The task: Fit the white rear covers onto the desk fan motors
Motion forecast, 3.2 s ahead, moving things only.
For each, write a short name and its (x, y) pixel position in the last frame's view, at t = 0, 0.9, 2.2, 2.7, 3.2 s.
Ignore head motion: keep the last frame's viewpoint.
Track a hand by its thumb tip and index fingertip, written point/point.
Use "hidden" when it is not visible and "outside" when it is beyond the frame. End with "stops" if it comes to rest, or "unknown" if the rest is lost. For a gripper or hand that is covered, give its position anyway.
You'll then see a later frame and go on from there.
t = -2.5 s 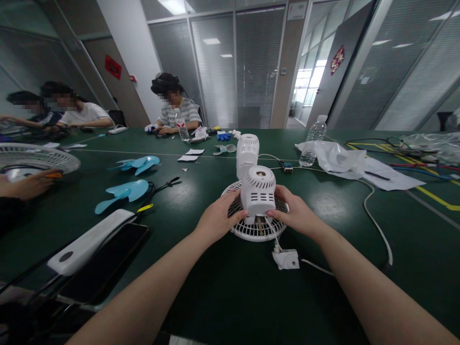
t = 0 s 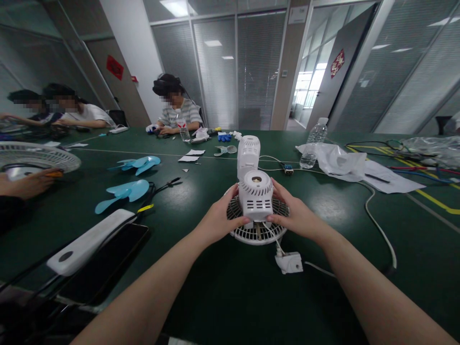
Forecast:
white vented rear motor cover: (256, 195) (255, 196) (374, 225) (423, 240) outside
desk fan motor with round white grille: (256, 221) (252, 216) (349, 246) (387, 260) (437, 278)
left hand: (247, 217)/(239, 182) (222, 189)/(223, 184) (225, 200)/(225, 190) (225, 202)/(227, 192) (227, 201)/(229, 193)
right hand: (267, 217)/(271, 177) (288, 193)/(284, 172) (362, 250)/(414, 225) unknown

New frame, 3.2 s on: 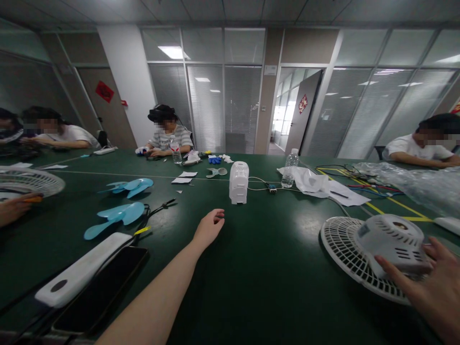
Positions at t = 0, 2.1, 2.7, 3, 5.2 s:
white vented rear motor cover: (392, 243) (383, 241) (380, 235) (377, 223) (321, 201)
right hand: (377, 250)/(432, 235) (375, 255)/(415, 232) (373, 249)/(410, 230) (368, 244)/(402, 220) unknown

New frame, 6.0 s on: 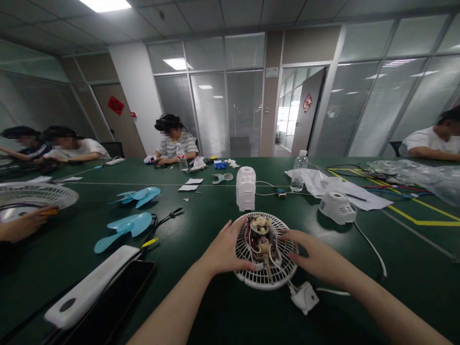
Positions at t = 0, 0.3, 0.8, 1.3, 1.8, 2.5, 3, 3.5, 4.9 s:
white vented rear motor cover: (246, 185) (246, 185) (247, 183) (274, 179) (263, 224) (261, 224) stops
left hand: (256, 271)/(248, 216) (258, 273)/(250, 217) (256, 269)/(249, 216) (259, 270)/(250, 217) (261, 263)/(253, 218) stops
right hand: (290, 249)/(279, 236) (265, 189)/(263, 182) (247, 183)/(251, 168) (276, 188)/(288, 167) (271, 240)/(276, 208) (270, 243)/(271, 211) (271, 244)/(274, 210) (270, 241)/(276, 209) (268, 243)/(273, 213)

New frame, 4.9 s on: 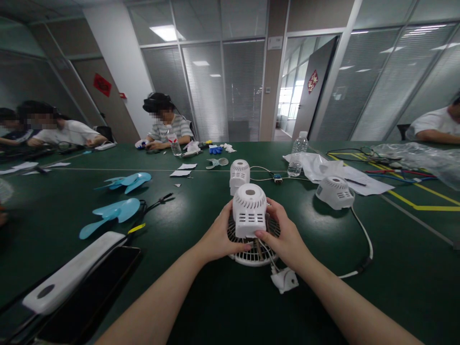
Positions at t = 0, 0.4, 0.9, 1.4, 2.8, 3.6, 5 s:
left hand: (250, 248)/(238, 197) (252, 250)/(235, 197) (251, 248)/(240, 196) (252, 248)/(241, 199) (250, 245)/(241, 201) (247, 236)/(241, 200) (248, 236)/(237, 196)
right hand: (256, 230)/(264, 198) (260, 228)/(266, 197) (262, 228)/(265, 195) (263, 232)/(266, 196) (266, 237)/(264, 199) (268, 234)/(264, 197) (270, 230)/(266, 198)

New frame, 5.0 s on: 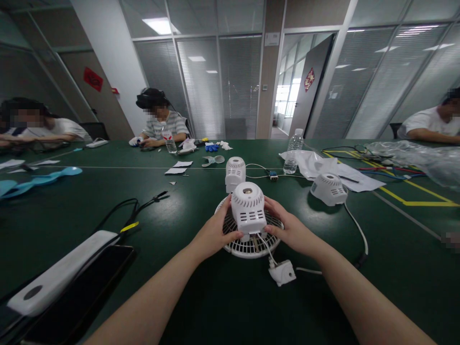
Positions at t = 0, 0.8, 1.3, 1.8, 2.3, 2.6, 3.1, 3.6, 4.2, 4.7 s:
left hand: (243, 232)/(232, 193) (244, 236)/(238, 200) (243, 239)/(238, 201) (245, 234)/(232, 194) (243, 234)/(238, 198) (243, 234)/(238, 199) (243, 234)/(238, 197) (243, 234)/(238, 199) (239, 232)/(230, 194) (224, 208)/(223, 197)
right hand: (264, 226)/(261, 195) (267, 227)/(258, 197) (267, 229)/(260, 197) (261, 229)/(263, 193) (259, 233)/(259, 197) (259, 234)/(259, 197) (259, 232)/(260, 198) (260, 233)/(260, 198) (258, 236)/(265, 193) (245, 238)/(270, 191)

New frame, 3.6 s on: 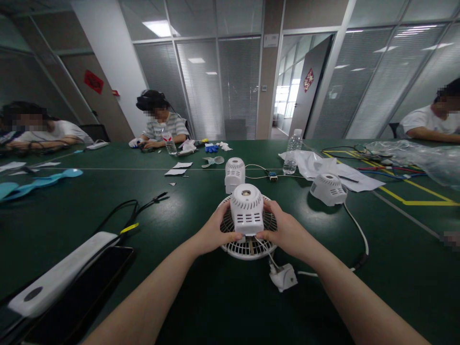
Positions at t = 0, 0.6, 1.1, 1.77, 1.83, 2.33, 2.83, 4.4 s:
white vented rear motor cover: (247, 209) (247, 210) (248, 210) (274, 215) (285, 220) (372, 238) (369, 242) (429, 230)
desk fan motor with round white grille: (248, 235) (248, 235) (247, 234) (261, 236) (271, 241) (345, 257) (344, 260) (395, 255)
left hand: (242, 235)/(237, 200) (238, 232)/(229, 194) (223, 209)/(222, 198) (212, 207)/(212, 197) (212, 207)/(213, 198) (215, 210)/(215, 200) stops
right hand: (259, 234)/(259, 199) (257, 237)/(264, 193) (245, 239)/(269, 191) (274, 243)/(297, 198) (285, 247)/(308, 202) (385, 267)/(398, 231) (358, 258)/(416, 232) (409, 239)/(457, 224)

